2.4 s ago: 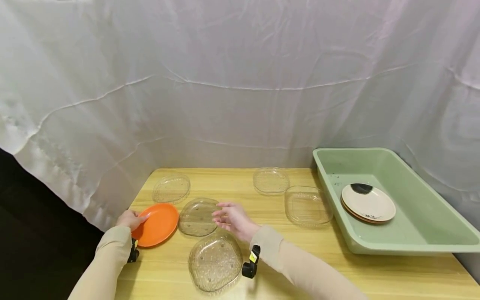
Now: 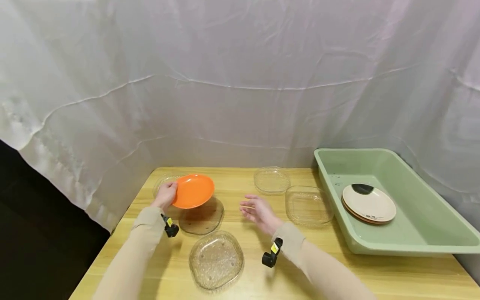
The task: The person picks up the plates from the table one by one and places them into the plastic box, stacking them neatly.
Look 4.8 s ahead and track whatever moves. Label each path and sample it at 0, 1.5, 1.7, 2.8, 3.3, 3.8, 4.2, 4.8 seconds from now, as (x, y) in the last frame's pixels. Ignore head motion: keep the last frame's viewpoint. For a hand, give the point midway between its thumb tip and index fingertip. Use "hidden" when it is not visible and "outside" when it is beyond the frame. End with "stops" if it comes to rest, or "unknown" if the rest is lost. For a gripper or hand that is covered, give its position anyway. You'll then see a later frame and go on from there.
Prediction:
orange plate: (192, 191) (247, 187) (250, 187) (266, 188) (268, 188) (271, 189) (274, 186) (286, 178)
left hand: (179, 184) (233, 177) (235, 177) (250, 178) (252, 178) (249, 175) (250, 174) (257, 171)
right hand: (247, 200) (274, 183) (277, 182) (284, 182) (285, 183) (289, 184) (292, 182) (304, 174)

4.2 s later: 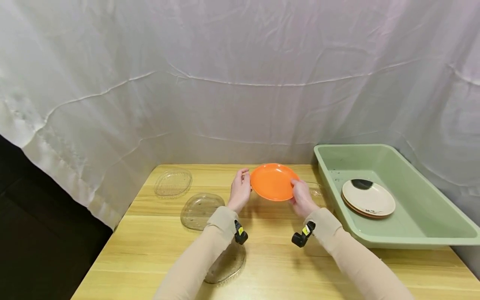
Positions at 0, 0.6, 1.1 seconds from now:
orange plate: (275, 182) (286, 174) (304, 166)
left hand: (250, 170) (257, 167) (270, 166)
right hand: (292, 178) (304, 170) (323, 162)

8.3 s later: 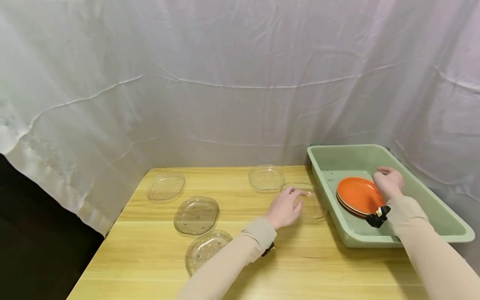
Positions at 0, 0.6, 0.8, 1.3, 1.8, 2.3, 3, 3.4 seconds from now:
clear square plate: (306, 201) (306, 201) (306, 201) (303, 202) (291, 207) (269, 211) stops

